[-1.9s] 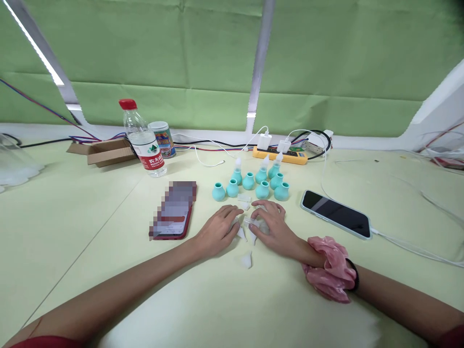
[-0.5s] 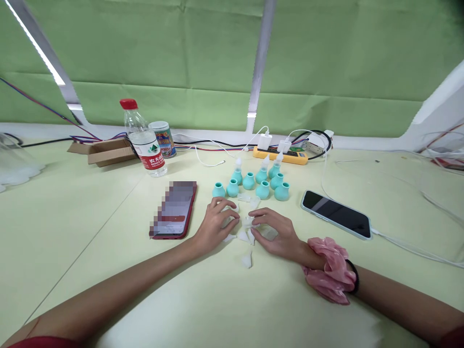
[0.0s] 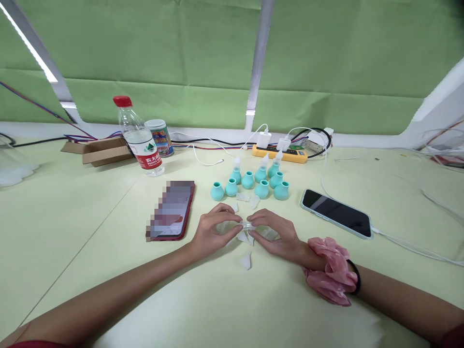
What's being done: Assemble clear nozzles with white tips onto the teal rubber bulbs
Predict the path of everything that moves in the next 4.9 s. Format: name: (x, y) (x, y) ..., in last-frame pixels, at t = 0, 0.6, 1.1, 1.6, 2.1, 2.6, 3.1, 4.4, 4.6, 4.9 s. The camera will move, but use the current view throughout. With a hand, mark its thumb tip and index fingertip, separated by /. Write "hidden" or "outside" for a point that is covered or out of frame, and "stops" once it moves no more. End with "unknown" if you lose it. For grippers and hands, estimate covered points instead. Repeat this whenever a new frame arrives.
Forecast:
left hand: (241, 226)/(244, 221) (243, 228)/(250, 226) (241, 231)/(246, 224) (236, 219)/(243, 216) (236, 233)/(239, 236) (242, 219)/(244, 221) (241, 223)/(247, 220) (247, 232)/(250, 226) (247, 231)/(248, 216) (250, 228)/(252, 222)

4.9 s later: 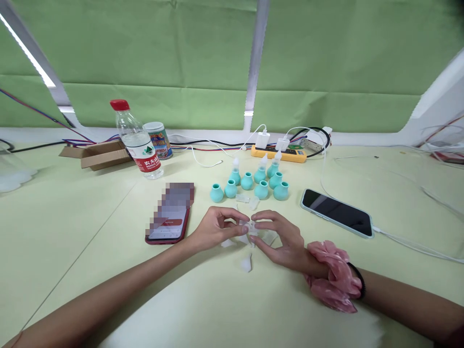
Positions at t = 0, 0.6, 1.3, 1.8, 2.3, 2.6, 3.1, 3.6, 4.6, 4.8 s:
teal rubber bulb: (281, 192) (281, 192) (281, 192) (281, 191) (283, 223) (277, 224) (271, 235) (271, 243) (271, 235) (271, 235)
clear plastic nozzle: (249, 228) (250, 228) (247, 225) (246, 213) (246, 220) (250, 223) (252, 231) (254, 244) (256, 217) (255, 217)
left hand: (249, 230)/(251, 224) (250, 232)/(253, 222) (247, 225)/(249, 214) (247, 218)/(249, 204) (247, 225)/(247, 211) (249, 224)/(250, 217) (257, 235)/(257, 229) (260, 249)/(266, 248) (230, 224)/(230, 223) (225, 228)/(221, 223)
right hand: (255, 236)/(252, 229) (255, 235)/(253, 228) (266, 212)/(270, 192) (284, 194)/(289, 193) (284, 224)/(291, 215) (267, 230)/(264, 226) (262, 234)/(260, 235) (255, 260)/(256, 256) (255, 224)/(258, 235) (253, 226)/(261, 237)

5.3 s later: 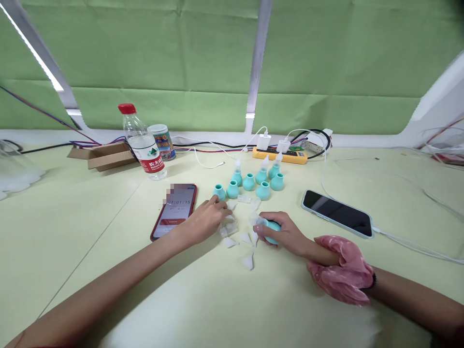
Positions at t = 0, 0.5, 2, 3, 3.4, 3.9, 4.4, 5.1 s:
teal rubber bulb: (272, 232) (271, 228) (276, 247) (209, 180) stops
clear plastic nozzle: (257, 221) (256, 223) (257, 227) (218, 182) (207, 170) stops
white cone tip: (232, 205) (232, 204) (248, 218) (215, 175) (206, 164) stops
left hand: (222, 216)/(231, 216) (234, 212)/(236, 207) (257, 224)/(256, 220) (211, 164)/(211, 150) (228, 215)/(230, 219) (234, 226)/(238, 230) (241, 233)/(241, 227) (242, 236)/(240, 232)
right hand: (253, 231)/(263, 238) (252, 230)/(258, 237) (256, 235)/(261, 246) (264, 216)/(258, 214) (258, 223)/(252, 219) (258, 214)/(258, 205) (257, 216)/(254, 211) (259, 220)/(252, 214)

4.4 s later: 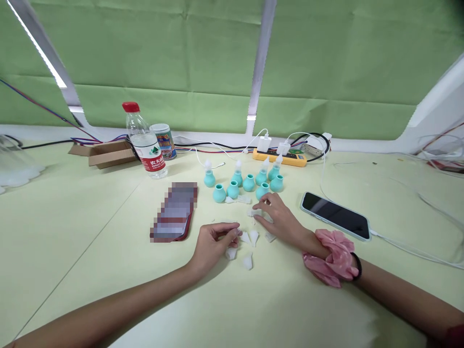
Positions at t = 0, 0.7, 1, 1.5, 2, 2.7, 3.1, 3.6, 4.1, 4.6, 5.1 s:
clear plastic nozzle: (256, 213) (257, 216) (257, 213) (251, 224) (246, 235) (247, 233) (248, 234) (248, 235) (248, 236) (246, 243) (238, 229)
left hand: (241, 231)/(242, 226) (242, 234)/(241, 231) (241, 234)/(240, 230) (239, 232)/(239, 225) (238, 233)/(239, 229) (240, 236)/(244, 231) (242, 235)/(247, 231) (239, 241)/(251, 231) (246, 242)/(246, 224) (252, 253)/(250, 242) (242, 231)/(242, 226)
right hand: (257, 216)/(253, 211) (259, 220)/(252, 214) (257, 219)/(250, 208) (253, 233)/(252, 221) (246, 247)/(248, 232) (248, 244)/(249, 230) (248, 246)/(249, 231) (249, 245)/(251, 232) (252, 245)/(251, 235) (251, 248)/(247, 240) (265, 210)/(269, 185)

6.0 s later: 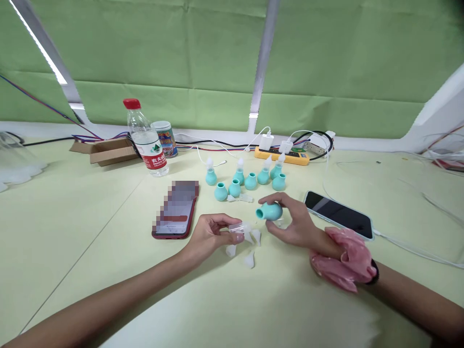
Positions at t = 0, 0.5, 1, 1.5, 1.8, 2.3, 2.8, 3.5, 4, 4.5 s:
teal rubber bulb: (270, 212) (270, 231) (269, 236) (266, 239) (255, 235) (218, 261) (219, 266) (230, 244) stops
clear plastic nozzle: (241, 230) (243, 233) (244, 238) (245, 239) (235, 218) (221, 284) (223, 290) (246, 238) stops
white cone tip: (249, 260) (249, 260) (249, 260) (249, 260) (249, 260) (248, 259) (251, 250) (256, 235) stops
left hand: (245, 239)/(242, 226) (247, 239)/(247, 231) (250, 247)/(253, 234) (253, 253)/(255, 236) (241, 225)/(243, 220) (233, 217)/(236, 226) (237, 222)/(236, 233) (243, 247)/(245, 236) (246, 247)/(248, 231) (245, 248)/(249, 234)
right hand: (269, 220)/(267, 207) (266, 238)/(259, 227) (258, 242)/(257, 233) (251, 258)/(253, 243) (253, 256)/(245, 229) (254, 266)/(247, 259) outside/(244, 337) (258, 245)/(256, 232) (262, 241)/(254, 230) (259, 244)/(251, 238)

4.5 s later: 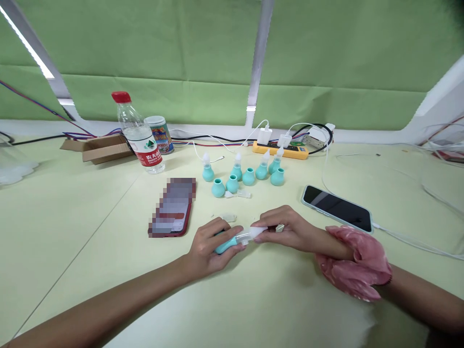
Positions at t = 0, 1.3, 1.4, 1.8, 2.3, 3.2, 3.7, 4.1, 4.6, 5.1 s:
teal rubber bulb: (226, 244) (271, 185) (270, 192) stops
clear plastic nozzle: (244, 236) (285, 173) (277, 179) (273, 180) stops
white cone tip: (256, 232) (293, 165) (282, 173) (277, 174) stops
left hand: (243, 245)/(247, 232) (235, 234)/(239, 226) (236, 236)/(237, 229) (231, 229)/(236, 227) (223, 223)/(233, 214) (229, 226)/(237, 222) (231, 229)/(239, 220) (233, 231)/(239, 225) (235, 229)/(237, 223) (237, 233)/(236, 223)
right hand: (257, 242)/(249, 236) (289, 168)/(293, 176) (281, 173)/(285, 180) (277, 183)/(278, 168) (248, 221)/(241, 217) (246, 226)/(243, 229) (249, 228)/(245, 229) (250, 231)/(249, 236) (248, 218)/(243, 218) (242, 230)/(237, 228)

